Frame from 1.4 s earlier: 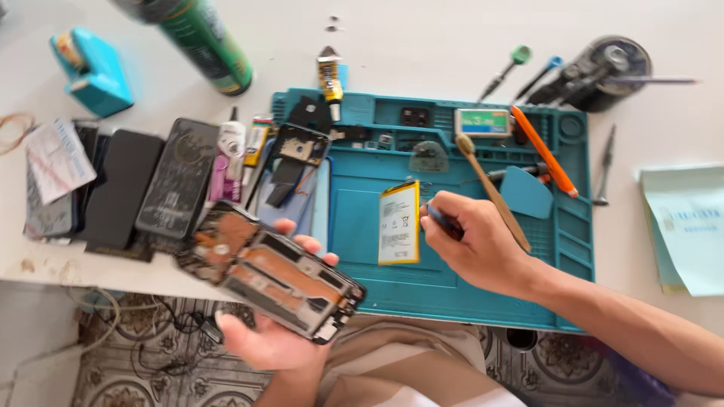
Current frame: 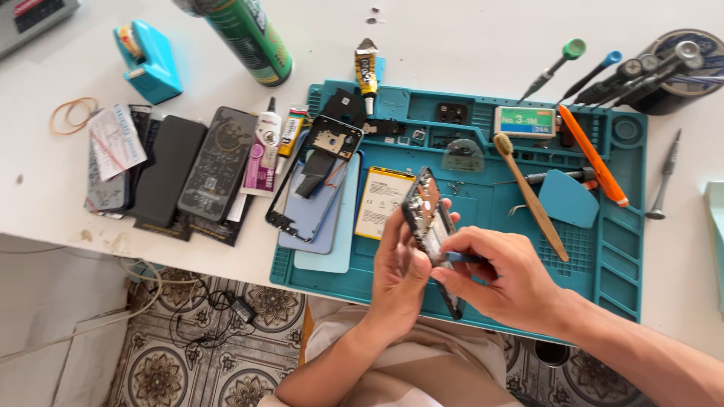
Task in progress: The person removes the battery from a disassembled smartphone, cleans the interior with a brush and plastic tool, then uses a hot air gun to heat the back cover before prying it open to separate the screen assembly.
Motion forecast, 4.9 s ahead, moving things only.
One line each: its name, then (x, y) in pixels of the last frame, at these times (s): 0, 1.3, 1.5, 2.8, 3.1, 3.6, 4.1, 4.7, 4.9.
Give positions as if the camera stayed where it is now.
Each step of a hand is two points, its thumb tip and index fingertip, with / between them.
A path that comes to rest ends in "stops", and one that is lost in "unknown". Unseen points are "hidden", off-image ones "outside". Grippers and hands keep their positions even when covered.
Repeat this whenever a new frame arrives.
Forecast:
opened smartphone with exposed internals: (433, 240) (413, 220) (422, 221) (406, 234) (396, 227) (404, 226) (416, 224) (405, 231) (399, 231)
slim dark blue pry tool: (466, 259) (447, 275) (463, 267) (436, 256) (436, 258) (433, 264) (439, 265) (465, 244) (469, 233)
left hand: (424, 259)/(418, 194) (422, 263)/(390, 201) (424, 258)/(397, 200) (381, 241)/(383, 194) (378, 242)/(373, 191) (385, 240)/(385, 187) (394, 246)/(401, 193) (371, 232)/(393, 190) (364, 234)/(384, 188)
right hand: (437, 275)/(445, 255) (436, 273)/(437, 259) (441, 258)/(448, 258) (421, 260)/(432, 262) (412, 269)/(430, 262) (417, 276)/(430, 276) (436, 281)/(443, 274) (441, 269)/(469, 268) (438, 263)/(452, 245)

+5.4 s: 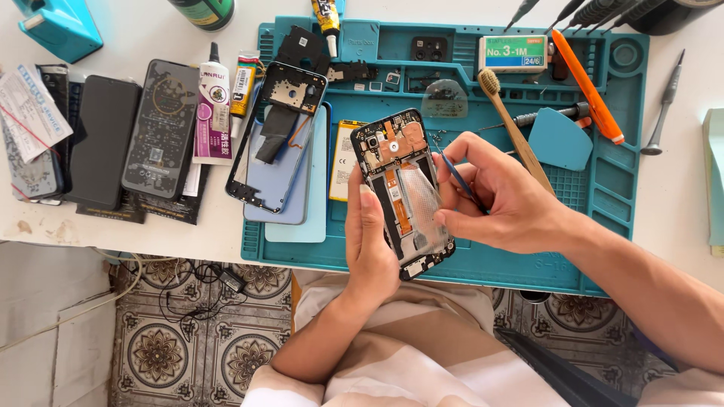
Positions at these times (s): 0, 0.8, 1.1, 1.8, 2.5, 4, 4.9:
opened smartphone with exposed internals: (403, 194) (390, 187) (391, 188) (394, 190) (379, 188) (377, 183) (393, 182)
slim dark blue pry tool: (464, 184) (452, 186) (455, 184) (468, 181) (531, 92) (525, 99) (525, 99)
bamboo toothbrush: (515, 135) (515, 135) (515, 135) (515, 135) (509, 125) (483, 278) (510, 163)
left hand: (361, 195)/(367, 158) (408, 198)/(389, 154) (413, 199)/(385, 155) (422, 200)/(386, 150) (404, 194)/(376, 151) (331, 188)/(383, 146) (378, 195)/(386, 142)
right hand: (438, 221)/(445, 184) (427, 228)/(440, 179) (429, 225)/(440, 181) (439, 207)/(453, 180) (498, 131)/(523, 136) (465, 263)/(424, 236) (496, 184)/(501, 164)

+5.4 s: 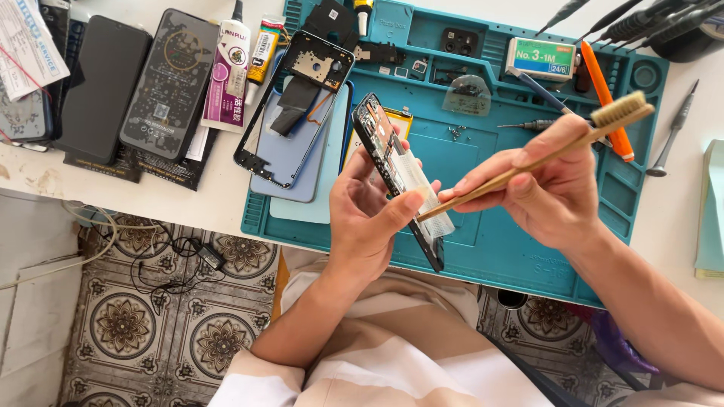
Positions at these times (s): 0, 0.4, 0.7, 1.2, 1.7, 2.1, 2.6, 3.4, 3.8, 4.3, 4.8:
opened smartphone with exposed internals: (398, 181) (415, 182) (390, 205) (371, 207) (391, 219) (385, 214) (374, 222) (397, 186) (404, 178) (397, 179) (398, 172)
bamboo toothbrush: (534, 161) (569, 142) (612, 114) (564, 108) (556, 116) stops
translucent plastic pry card: (467, 96) (467, 96) (467, 96) (467, 96) (472, 99) (456, 109) stops
left hand: (417, 198)/(398, 136) (439, 195)/(393, 137) (404, 209)/(379, 151) (377, 212)/(360, 159) (389, 219)/(373, 175) (379, 214)/(370, 171) (381, 254)/(357, 163) (399, 195)/(360, 136) (408, 189)/(368, 129) (397, 213)/(359, 131) (419, 196)/(371, 125)
right hand: (524, 174)/(529, 149) (537, 163)/(536, 136) (562, 113)/(560, 116) (532, 114)/(561, 82) (469, 136)/(495, 89) (464, 166)/(467, 151) (436, 280)/(426, 221) (448, 236)/(431, 197) (458, 231)/(431, 190) (446, 244)/(435, 206) (449, 237)/(428, 202)

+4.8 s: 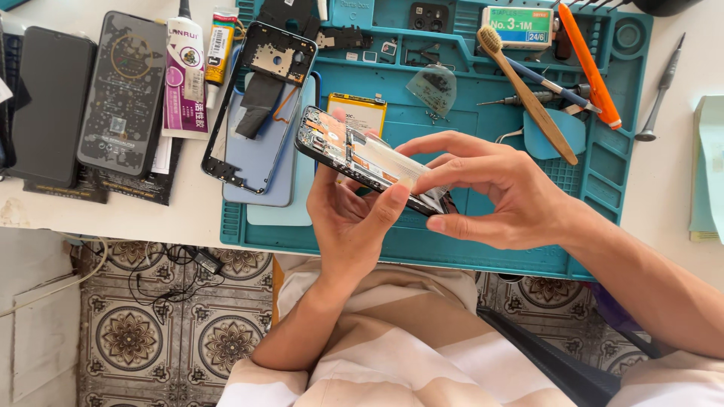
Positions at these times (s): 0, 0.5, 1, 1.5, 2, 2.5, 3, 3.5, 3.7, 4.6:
opened smartphone with exposed internals: (376, 164) (383, 168) (387, 170) (392, 152) (385, 149) (385, 149) (385, 148) (373, 149) (376, 150) (371, 140)
bamboo toothbrush: (527, 96) (527, 96) (527, 96) (527, 96) (527, 96) (527, 96) (527, 96) (527, 96) (527, 96) (544, 83)
light blue plastic pry card: (554, 133) (554, 133) (554, 133) (554, 133) (554, 133) (554, 133) (554, 133) (554, 133) (554, 133) (566, 107)
left hand: (401, 187)/(343, 116) (414, 191)/(348, 121) (424, 197)/(350, 128) (436, 198)/(357, 108) (416, 212)/(355, 114) (417, 212)/(357, 112) (416, 213)/(360, 118) (400, 211)/(347, 118) (402, 212)/(348, 118) (397, 189)/(337, 100)
right hand: (436, 227)/(411, 192) (453, 228)/(422, 195) (466, 229)/(429, 193) (463, 227)/(436, 192) (462, 229)/(432, 188) (462, 227)/(429, 186) (461, 223)/(429, 183) (443, 230)/(419, 185) (486, 154)/(481, 108) (567, 112)/(567, 85)

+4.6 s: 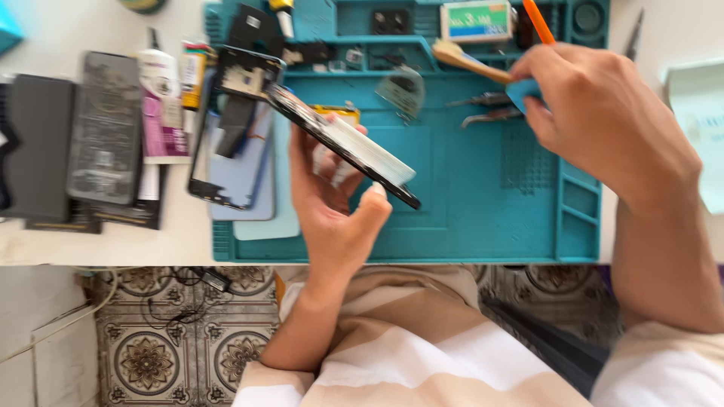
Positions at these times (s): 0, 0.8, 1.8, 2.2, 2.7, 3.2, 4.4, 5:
opened smartphone with exposed internals: (343, 147) (348, 139) (330, 194) (338, 194) (337, 191) (341, 193) (432, 308) (368, 293)
light blue plastic pry card: (526, 95) (544, 199) (486, 228) (463, 230) (465, 228) (430, 241) (522, 217) (490, 210)
left hand: (374, 191)/(306, 112) (385, 183)/(312, 101) (386, 191)/(296, 136) (371, 233)/(290, 152) (376, 194)/(310, 177) (371, 192)/(309, 187) (433, 281)/(446, 272) (428, 298)/(392, 247)
right hand: (531, 99)/(526, 73) (483, 172)/(492, 153) (454, 222)/(471, 213) (433, 216)/(438, 206) (431, 210)/(436, 201) (412, 225)/(418, 206) (500, 228)/(488, 204) (470, 213)/(461, 190)

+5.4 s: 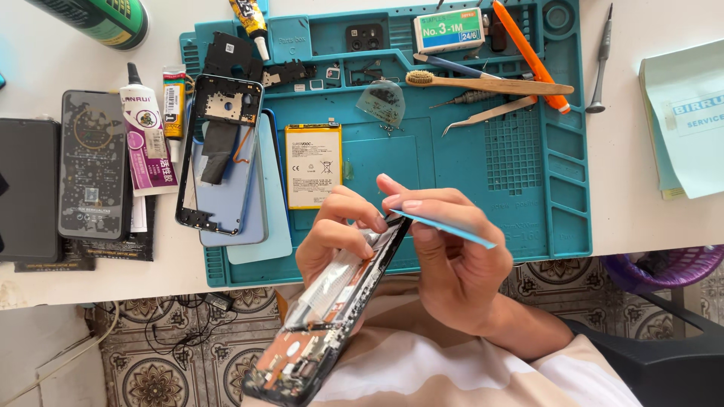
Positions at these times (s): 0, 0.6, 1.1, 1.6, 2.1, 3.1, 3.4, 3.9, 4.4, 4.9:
opened smartphone with exposed internals: (328, 311) (314, 275) (318, 294) (315, 303) (309, 297) (295, 269) (292, 270) (316, 219) (310, 231) (318, 226)
light blue plastic pry card: (443, 228) (424, 249) (443, 303) (434, 300) (422, 293) (428, 277) (430, 277) (483, 201) (456, 200) (413, 216)
left hand: (372, 281)/(367, 252) (332, 260)/(375, 245) (370, 270)/(367, 246) (371, 272)/(360, 246) (357, 276)/(356, 246) (239, 299)/(338, 245) (242, 295)/(339, 243) (262, 230)/(350, 206) (337, 238)/(353, 216) (341, 248)/(368, 230)
right hand: (424, 223)/(415, 207) (406, 236)/(395, 224) (420, 297)/(423, 275) (405, 293)/(410, 271) (401, 287)/(403, 256) (411, 265)/(408, 234) (404, 263)/(405, 231) (466, 208)/(454, 199) (461, 214)/(453, 167) (413, 244)/(407, 229)

